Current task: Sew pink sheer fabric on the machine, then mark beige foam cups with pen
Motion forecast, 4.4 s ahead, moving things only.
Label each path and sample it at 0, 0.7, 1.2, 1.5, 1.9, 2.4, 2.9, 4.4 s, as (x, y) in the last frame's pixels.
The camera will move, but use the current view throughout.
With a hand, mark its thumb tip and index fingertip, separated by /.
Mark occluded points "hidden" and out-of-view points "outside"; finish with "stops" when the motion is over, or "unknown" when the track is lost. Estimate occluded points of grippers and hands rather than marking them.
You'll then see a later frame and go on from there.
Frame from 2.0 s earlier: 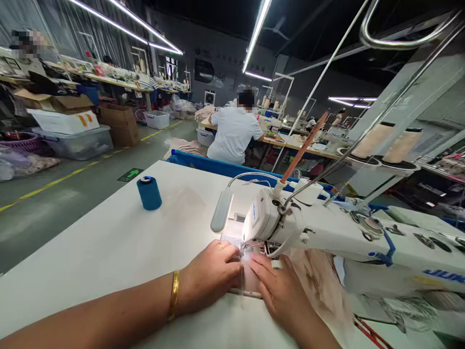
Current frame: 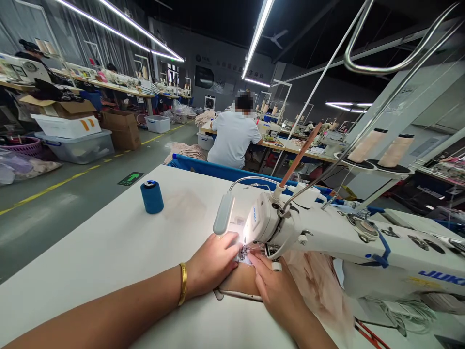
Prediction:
pink sheer fabric piece: (244, 254) (223, 282) (236, 297) (240, 286) (240, 289) (240, 290) (240, 291) (237, 296)
left hand: (238, 260)/(238, 255) (214, 268)/(213, 261) (221, 270)/(222, 280) (229, 268)/(235, 273) (236, 270)/(249, 269) (232, 268)/(237, 280) (231, 270)/(237, 281) (233, 268)/(240, 277)
right hand: (263, 271)/(247, 252) (232, 325)/(218, 315) (251, 320)/(251, 293) (247, 274)/(244, 282) (248, 279)/(245, 289) (248, 283)/(242, 268) (251, 281)/(246, 280) (249, 281)/(247, 289)

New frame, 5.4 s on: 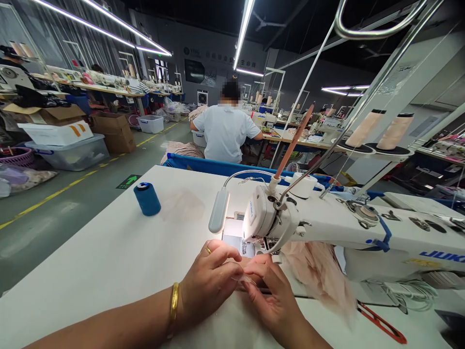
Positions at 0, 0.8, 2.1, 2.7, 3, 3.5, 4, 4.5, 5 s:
pink sheer fabric piece: (237, 301) (244, 310) (247, 281) (249, 270) (254, 264) (247, 271) (246, 272) (246, 270) (245, 266)
left hand: (235, 267)/(240, 278) (235, 278)/(235, 278) (243, 263)/(242, 268) (239, 264)/(245, 267) (234, 272)/(240, 268) (239, 273)/(235, 285) (236, 271)/(233, 281) (239, 265)/(235, 277) (239, 258)/(235, 268)
right hand: (249, 280)/(242, 276) (249, 268)/(252, 275) (259, 262)/(246, 253) (248, 299)/(248, 293) (263, 260)/(258, 268) (247, 307)/(245, 288) (249, 290)/(246, 279) (252, 280)/(247, 272) (253, 273)/(246, 264)

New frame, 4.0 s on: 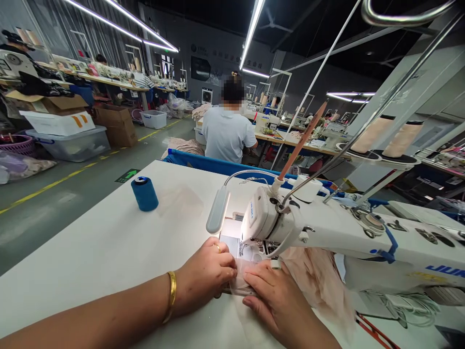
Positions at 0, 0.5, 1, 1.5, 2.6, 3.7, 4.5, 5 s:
pink sheer fabric piece: (242, 275) (243, 273) (241, 269) (242, 263) (240, 268) (243, 265) (241, 262) (241, 254)
left hand: (232, 273)/(228, 283) (235, 268)/(231, 279) (236, 260)/(231, 270) (235, 258)/(236, 257) (235, 274)/(231, 282) (238, 278)/(234, 282) (235, 277)/(235, 283) (231, 272)/(233, 278)
right hand: (245, 294)/(242, 282) (248, 284)/(244, 274) (249, 277)/(243, 266) (250, 272)/(244, 255) (257, 283)/(240, 277) (260, 278)/(241, 271) (260, 277)/(243, 265) (257, 273)/(239, 257)

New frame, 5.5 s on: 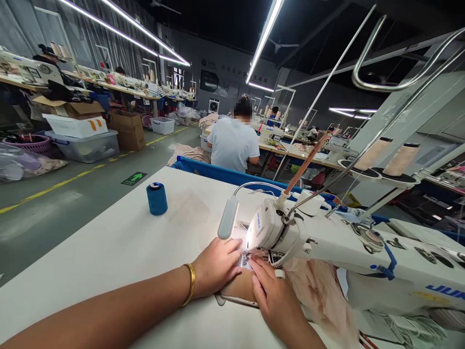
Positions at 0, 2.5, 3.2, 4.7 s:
pink sheer fabric piece: (246, 258) (181, 241) (182, 214) (188, 210)
blue thread spool: (156, 199) (156, 199) (147, 183) (157, 177)
left hand: (241, 267)/(240, 261) (168, 218)/(168, 222) (176, 192)/(170, 193) (186, 196)/(187, 193)
right hand: (258, 277)/(246, 255) (193, 207)/(194, 216) (192, 194)/(195, 197) (192, 187)/(195, 196)

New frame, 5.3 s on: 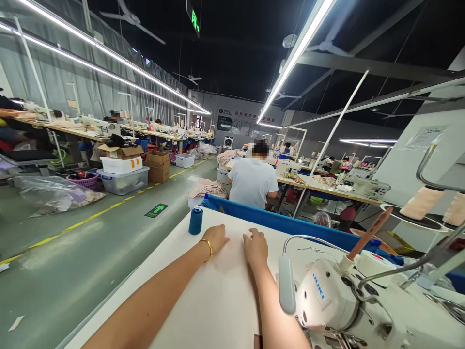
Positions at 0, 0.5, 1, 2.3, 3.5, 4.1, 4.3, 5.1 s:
pink sheer fabric piece: (232, 254) (226, 281) stops
left hand: (229, 238)/(226, 233) (212, 251)/(206, 255) unknown
right hand: (245, 233)/(247, 231) (233, 298)/(235, 287) outside/(378, 344) outside outside outside outside outside

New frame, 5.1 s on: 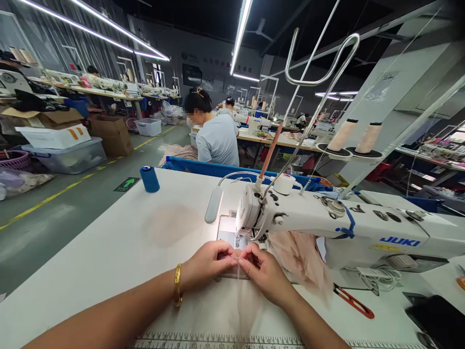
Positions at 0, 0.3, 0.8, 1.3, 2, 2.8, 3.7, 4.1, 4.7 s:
left hand: (243, 262)/(233, 267) (240, 261)/(237, 270) (240, 262)/(235, 263) (240, 265)/(233, 264) (239, 266)/(232, 265) (241, 262)/(240, 263) (243, 263)/(241, 263) (238, 259)/(232, 264) (231, 259)/(232, 269)
right hand: (240, 260)/(242, 265) (239, 259)/(239, 259) (240, 260)/(239, 267) (241, 261)/(241, 269) (242, 261)/(241, 270) (243, 260)/(242, 269) (245, 259)/(243, 269) (242, 258)/(241, 267) (245, 260)/(236, 257)

